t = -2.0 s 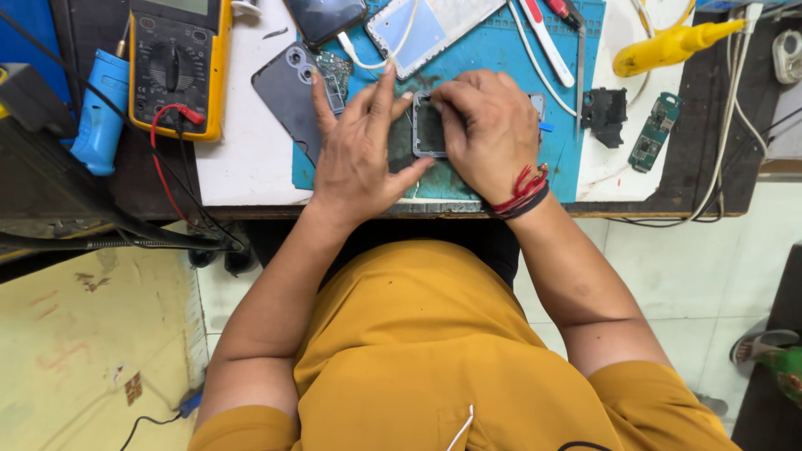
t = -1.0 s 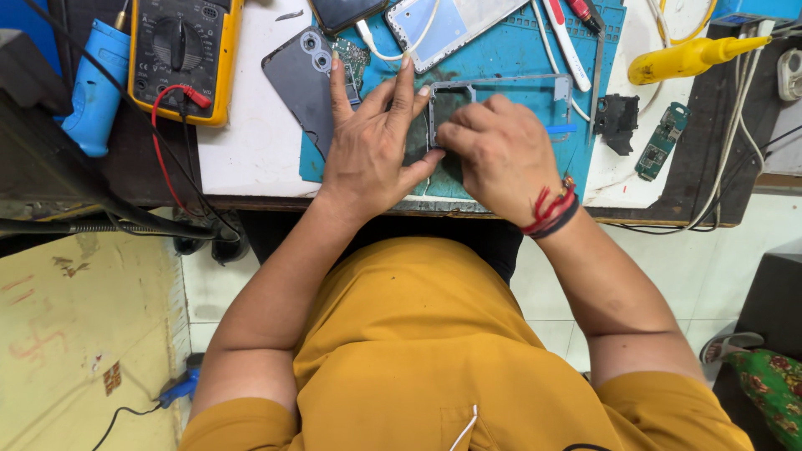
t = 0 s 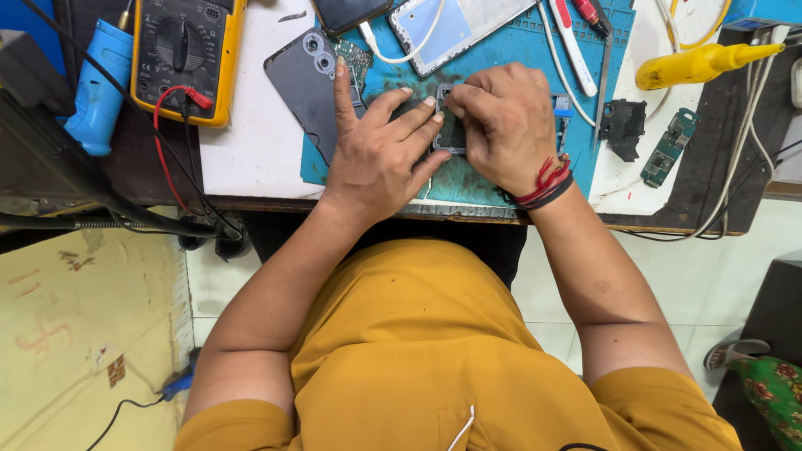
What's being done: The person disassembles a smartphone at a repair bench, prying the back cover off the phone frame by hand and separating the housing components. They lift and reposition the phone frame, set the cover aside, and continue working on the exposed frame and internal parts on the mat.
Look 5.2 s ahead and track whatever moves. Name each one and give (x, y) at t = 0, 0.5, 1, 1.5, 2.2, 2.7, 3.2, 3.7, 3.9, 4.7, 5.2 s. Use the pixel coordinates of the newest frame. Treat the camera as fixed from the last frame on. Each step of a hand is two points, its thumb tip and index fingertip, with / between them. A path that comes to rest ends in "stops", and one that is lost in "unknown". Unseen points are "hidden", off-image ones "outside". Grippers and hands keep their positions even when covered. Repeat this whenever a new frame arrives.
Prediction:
blue-handled utility knife: (560, 113) (558, 127) stops

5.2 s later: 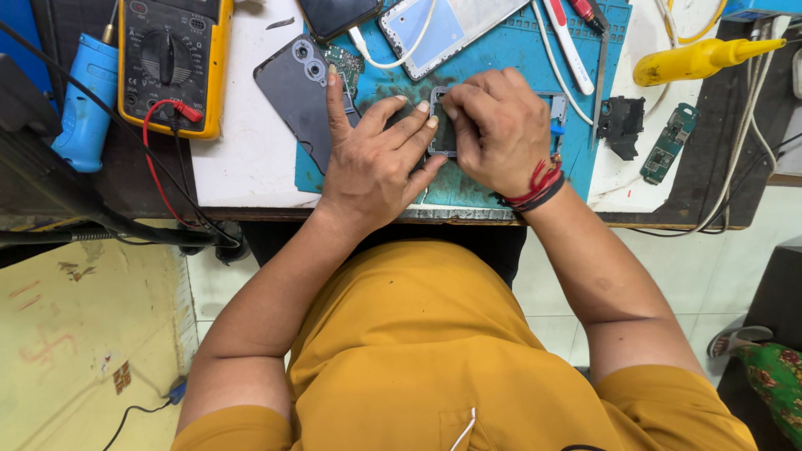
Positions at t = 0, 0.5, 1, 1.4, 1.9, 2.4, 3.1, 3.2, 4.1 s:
gray phone mid-frame: (496, 125) (496, 126) (496, 126) (496, 125) (495, 125) (495, 123) (497, 120) (497, 119) (478, 122)
blue-handled utility knife: (556, 129) (555, 127) (556, 131) (557, 135) (558, 131) (558, 128) (548, 82) (573, 89) (545, 162)
left hand: (441, 156)/(427, 122) (442, 157)/(426, 123) (442, 155)/(427, 122) (442, 155)/(427, 122) (442, 157)/(428, 123) (442, 156)/(430, 118) (441, 158)/(419, 76) (440, 153)/(422, 76) (438, 117)/(425, 97)
right hand: (455, 108)/(451, 101) (452, 110)/(447, 104) (454, 106)/(451, 101) (460, 100)/(457, 94) (457, 104)/(454, 98) (461, 96)/(448, 88) (472, 156)/(446, 148) (489, 137)/(464, 128) (520, 152)/(520, 144)

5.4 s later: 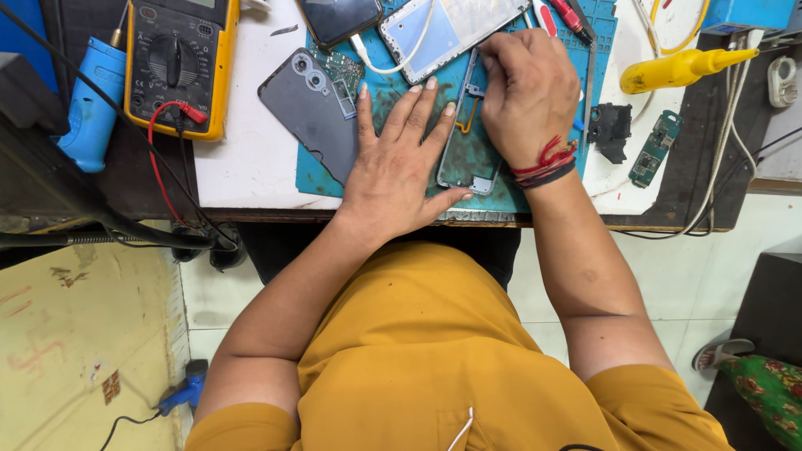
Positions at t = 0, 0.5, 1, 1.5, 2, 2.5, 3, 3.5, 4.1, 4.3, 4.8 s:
gray phone mid-frame: (484, 123) (484, 120) (482, 120) (483, 118) (488, 117) (484, 148) stops
blue-handled utility knife: (578, 125) (577, 141) (555, 166) (587, 167) (547, 166) (539, 167) (548, 164) (542, 166) (545, 157) stops
left hand: (467, 195)/(449, 107) (468, 195)/(448, 106) (452, 200)/(445, 105) (463, 198)/(444, 110) (495, 196)/(450, 103) (440, 185)/(434, 94) (446, 191)/(403, 78) (450, 186)/(399, 77) (447, 184)/(407, 79) (447, 184)/(410, 79) (445, 183)/(420, 84)
right hand: (496, 60)/(489, 53) (480, 121)/(464, 116) (463, 190)/(442, 178) (488, 166)/(486, 160) (522, 148)/(527, 144) (518, 149)/(517, 138) (454, 126)/(448, 117) (461, 128)/(451, 119) (458, 142)/(446, 138) (458, 148)/(446, 144) (453, 153)/(450, 149)

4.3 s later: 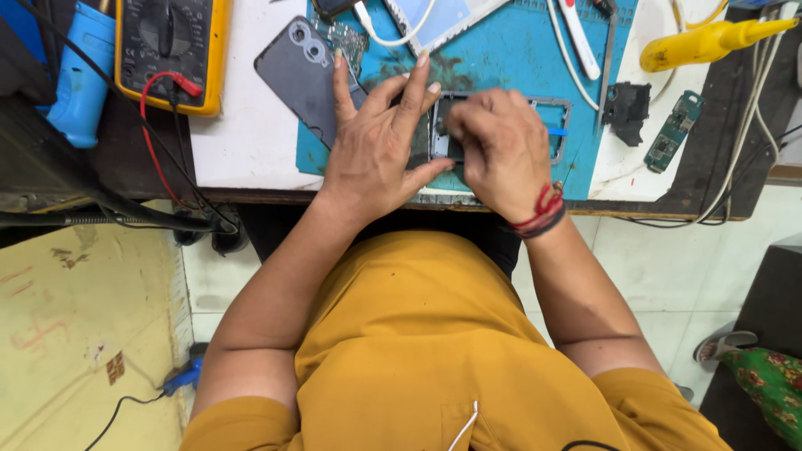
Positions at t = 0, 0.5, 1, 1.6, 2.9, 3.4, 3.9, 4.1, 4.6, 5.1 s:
blue-handled utility knife: (555, 132) (555, 133) (613, 95) (520, 132) (556, 148) stops
left hand: (454, 168)/(417, 55) (451, 167)/(428, 60) (449, 168)/(430, 60) (419, 133)/(395, 148) (452, 161)/(437, 93) stops
right hand: (466, 130)/(453, 125) (460, 135)/(458, 130) (511, 72)/(507, 69) (491, 120)/(494, 110) (463, 127)/(454, 121) stops

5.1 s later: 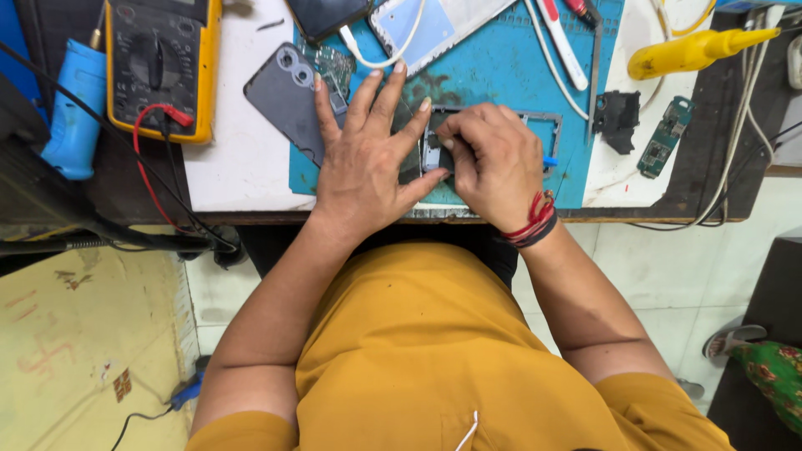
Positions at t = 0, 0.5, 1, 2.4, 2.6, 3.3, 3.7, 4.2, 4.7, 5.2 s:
blue-handled utility knife: (549, 162) (548, 159) (548, 158) (545, 127) (545, 132) (554, 117) (563, 136) (555, 140) (556, 150) (554, 153)
right hand: (455, 138)/(449, 133) (454, 139)/(448, 134) (451, 139)/(446, 135) (465, 177)/(440, 170) (456, 170)/(436, 162) (460, 140)/(441, 130) (462, 126)/(456, 121) (456, 128)/(448, 124) (458, 130)/(448, 127) (456, 142)/(445, 141)

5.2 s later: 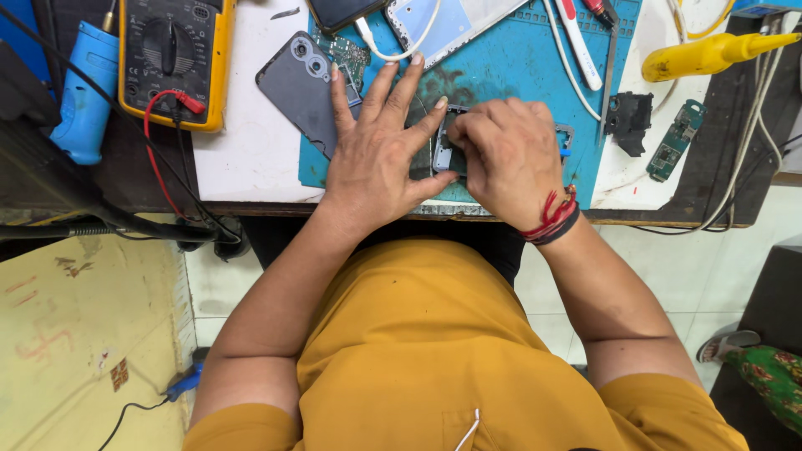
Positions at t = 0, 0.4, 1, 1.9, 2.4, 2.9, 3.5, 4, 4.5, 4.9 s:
blue-handled utility knife: (564, 153) (563, 146) (564, 137) (568, 141) (569, 130) (564, 140) (557, 151) (576, 138) (607, 40) (607, 40)
left hand: (455, 183)/(443, 107) (453, 183)/(442, 106) (454, 184)/(443, 108) (455, 183)/(440, 109) (454, 179)/(442, 106) (453, 179)/(442, 106) (452, 183)/(442, 105) (453, 181)/(441, 104) (449, 171)/(440, 139) (428, 155)/(402, 152)
right hand: (466, 139)/(454, 138) (466, 138)/(456, 135) (466, 138)/(459, 134) (472, 127)/(465, 123) (469, 127)/(463, 125) (467, 120)/(460, 115) (463, 168)/(449, 162) (480, 152)/(465, 144) (481, 120)/(481, 97) (486, 186)/(526, 90)

